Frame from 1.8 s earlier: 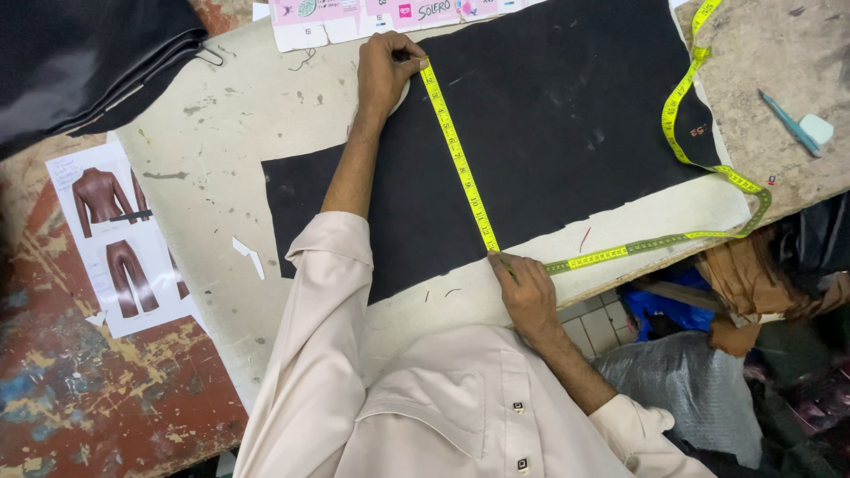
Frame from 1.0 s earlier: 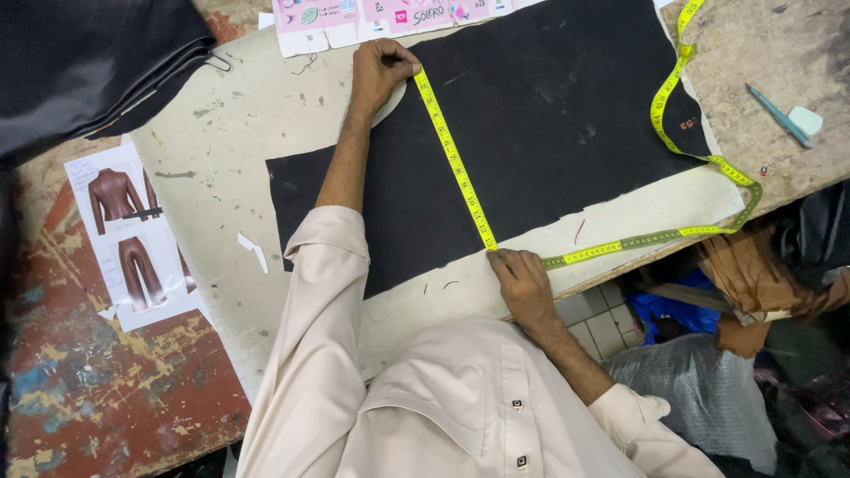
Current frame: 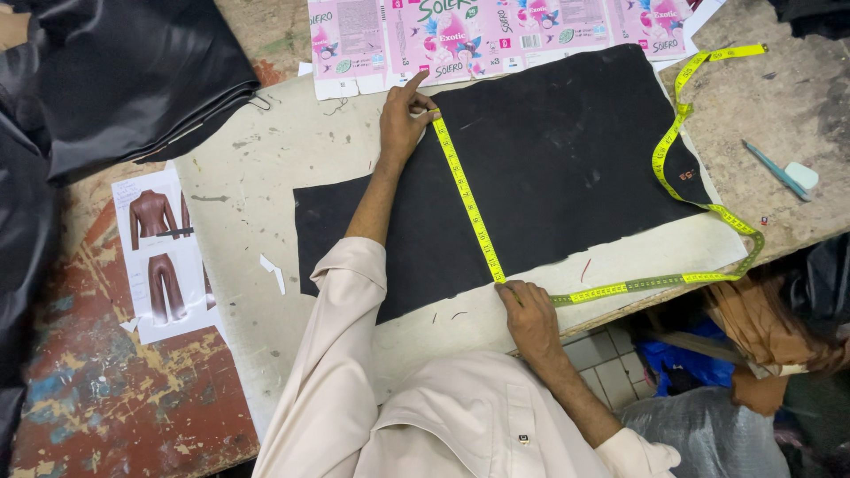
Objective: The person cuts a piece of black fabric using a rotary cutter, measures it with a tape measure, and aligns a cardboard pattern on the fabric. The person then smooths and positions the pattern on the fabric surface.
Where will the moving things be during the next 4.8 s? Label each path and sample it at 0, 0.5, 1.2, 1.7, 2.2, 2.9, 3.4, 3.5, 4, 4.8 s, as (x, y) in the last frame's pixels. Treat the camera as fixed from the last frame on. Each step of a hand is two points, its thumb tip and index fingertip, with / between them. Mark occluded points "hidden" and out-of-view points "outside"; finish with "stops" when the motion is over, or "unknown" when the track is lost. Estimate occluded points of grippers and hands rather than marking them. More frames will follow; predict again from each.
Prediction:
yellow tape measure: (630, 285) (630, 287) (685, 278) (708, 194) (750, 125) (779, 95) stops
cut black fabric panel: (518, 181) (518, 181) (518, 181) (495, 189) (494, 183) (625, 146) (621, 138) (618, 123) outside outside
left hand: (440, 113)/(429, 63) (442, 108)/(430, 66) (441, 112)/(410, 66) (304, 285)/(270, 291) (331, 261)/(307, 283) (587, 167)/(550, 128) (580, 153)/(547, 124) (583, 133)/(539, 107) outside (430, 350)/(385, 371)
right hand: (506, 298)/(500, 286) (508, 302)/(500, 285) (568, 244)/(567, 233) (750, 74)/(791, 18) (783, 91)/(797, 67) (723, 175)/(724, 141) (708, 237)/(707, 217) (709, 239)/(708, 218) (689, 234)/(689, 217) (700, 222)/(696, 211)

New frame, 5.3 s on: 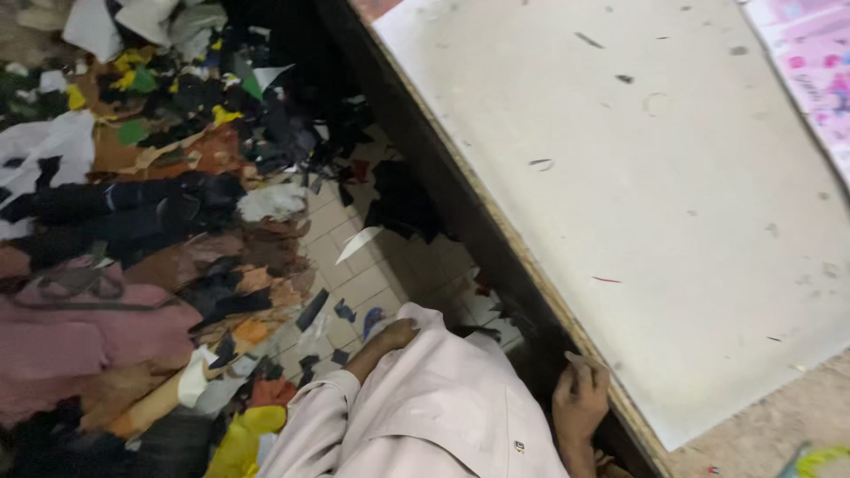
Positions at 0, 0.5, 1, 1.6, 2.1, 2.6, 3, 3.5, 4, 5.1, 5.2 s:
black leather hide with ragged edges: (402, 202) (402, 202) (402, 202) (390, 185) (405, 98) (653, 178) (654, 188) (657, 158) (604, 145) outside outside
left hand: (427, 326)/(417, 314) (276, 338)/(274, 333) (331, 349)/(325, 341) (337, 329)/(330, 316) (332, 100)/(320, 65) (505, 127)/(521, 77) (567, 171)/(582, 128) (667, 180)/(652, 183) outside outside outside
right hand: (570, 368)/(570, 358) (414, 353)/(417, 348) (418, 273)/(416, 267) (386, 208)/(391, 206) (478, 106)/(472, 102) (612, 349)/(639, 353) (538, 265)/(554, 268) (543, 210)/(563, 204) (696, 443)/(756, 401) outside outside

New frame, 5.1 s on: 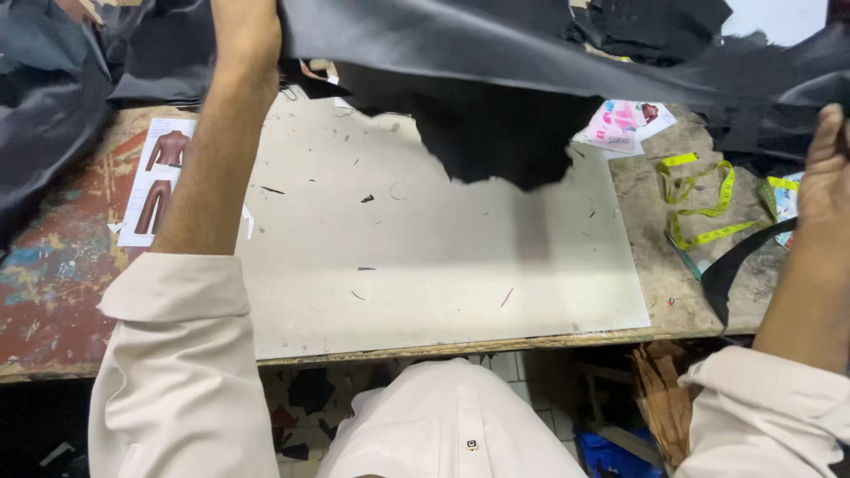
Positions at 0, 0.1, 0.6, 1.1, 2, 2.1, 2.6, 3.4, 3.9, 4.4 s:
black leather hide with ragged edges: (518, 73) (511, 94) (460, 192) (451, 210) (458, 215) (458, 215) (458, 215) (447, 201) (431, 188) (442, 205)
left hand: outside (290, 16)/(289, 36) (311, 243)/(296, 240) (303, 280)/(262, 269) (609, 357)/(612, 310) (601, 338)/(603, 298) (314, 299)/(279, 281) (327, 162)/(320, 156) (304, 156)/(264, 113) (287, 143)/(259, 118)
right hand: (834, 108)/(840, 87) (780, 161)/(789, 133) (609, 308)/(620, 298) (628, 334)/(635, 333) (616, 430)/(612, 428) (627, 402)/(634, 394) (499, 320)/(508, 276) (432, 292)/(396, 261) (357, 147)/(349, 117) (339, 324)/(320, 284)

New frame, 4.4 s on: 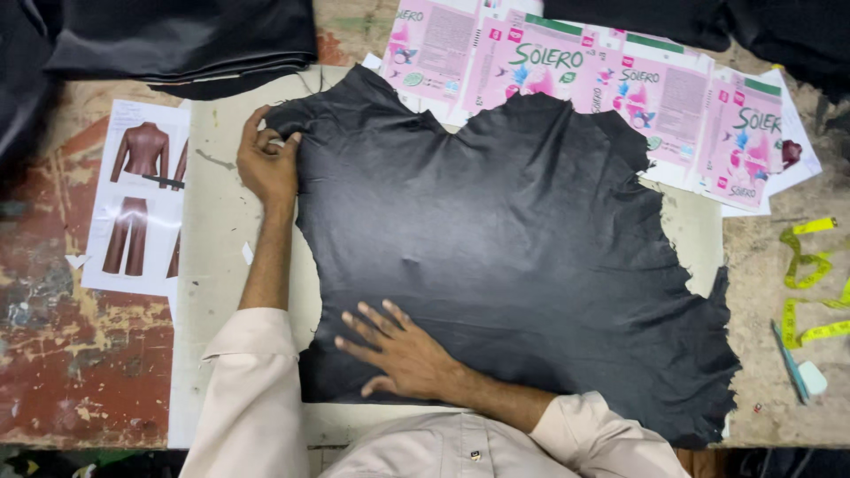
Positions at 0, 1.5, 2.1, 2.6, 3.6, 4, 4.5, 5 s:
cardboard pattern with green printed back: hidden hidden hidden hidden outside outside (832, 26) (676, 270)
left hand: (301, 138)/(265, 103) (369, 154)/(330, 101) (607, 362)/(600, 307) (603, 344)/(591, 295) (389, 343)/(372, 320) (394, 341)/(329, 324) (548, 323)/(483, 295) (597, 353)/(562, 341)
right hand: (361, 394)/(340, 340) (500, 374)/(520, 323) (652, 350)/(686, 321) (775, 315)/(782, 287) outside outside unknown

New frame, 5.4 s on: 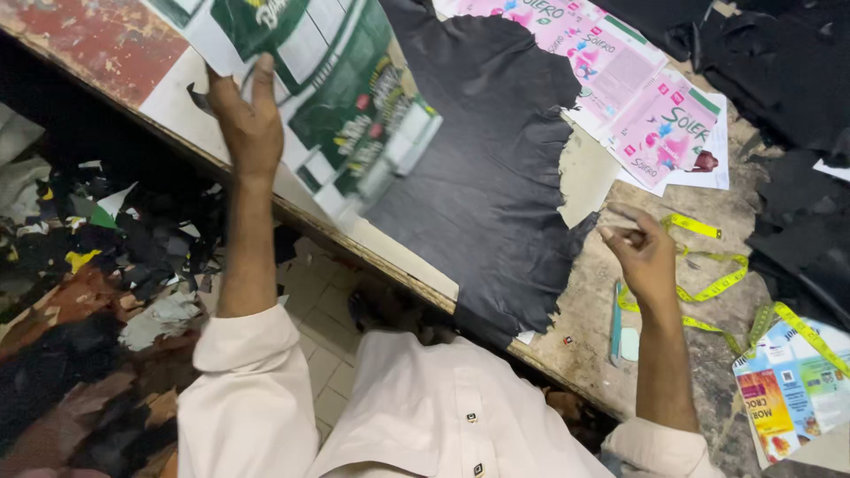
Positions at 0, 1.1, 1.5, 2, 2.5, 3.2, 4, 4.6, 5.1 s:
cardboard pattern with green printed back: (325, 93) (398, 162) (408, 163) (431, 174) (422, 174) (415, 165) (415, 163) (414, 162) (422, 166)
left hand: (272, 61)/(252, 56) (281, 164)/(278, 119) (265, 140)/(242, 112) (285, 146)/(261, 112) (284, 151)/(265, 116) (275, 151)/(259, 127) (271, 152)/(255, 130) (273, 150)/(255, 130) (286, 162)/(263, 133)
right hand: (603, 228)/(611, 201) (536, 265)/(549, 241) (547, 272)/(561, 249) (565, 280)/(581, 255) (559, 280)/(575, 259) (565, 283)/(583, 271) stops

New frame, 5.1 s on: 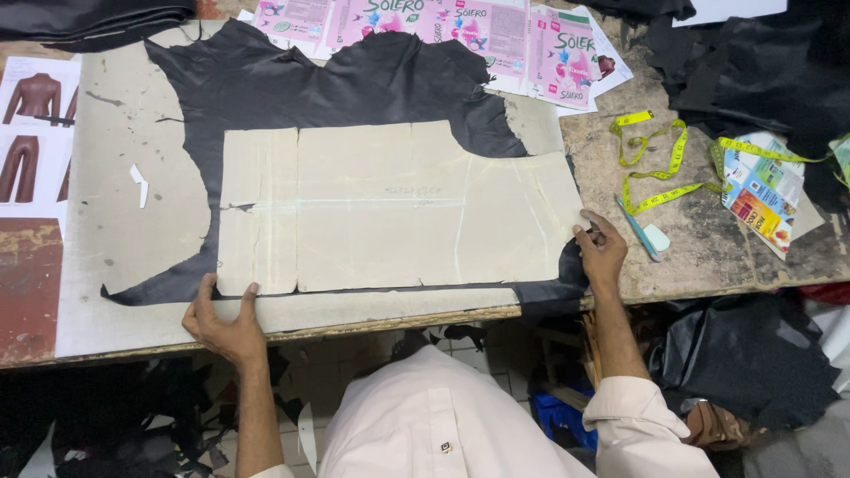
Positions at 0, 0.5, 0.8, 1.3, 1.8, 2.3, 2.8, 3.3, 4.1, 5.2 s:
left hand: (255, 291)/(213, 280) (249, 299)/(216, 276) (248, 297)/(216, 276) (247, 292)/(215, 273) (333, 272)/(305, 252) (345, 273)/(316, 256) (340, 271)/(311, 261) (359, 275)/(307, 262) (368, 265)/(284, 263) (364, 268)/(281, 263)
right hand: (575, 226)/(582, 209) (577, 226)/(584, 210) (578, 227)/(585, 214) (578, 230)/(583, 216) (575, 229)/(583, 214) (573, 232)/(581, 217) (570, 233)/(574, 218) (566, 234)/(567, 218) (565, 226)/(563, 210) (553, 230)/(557, 208)

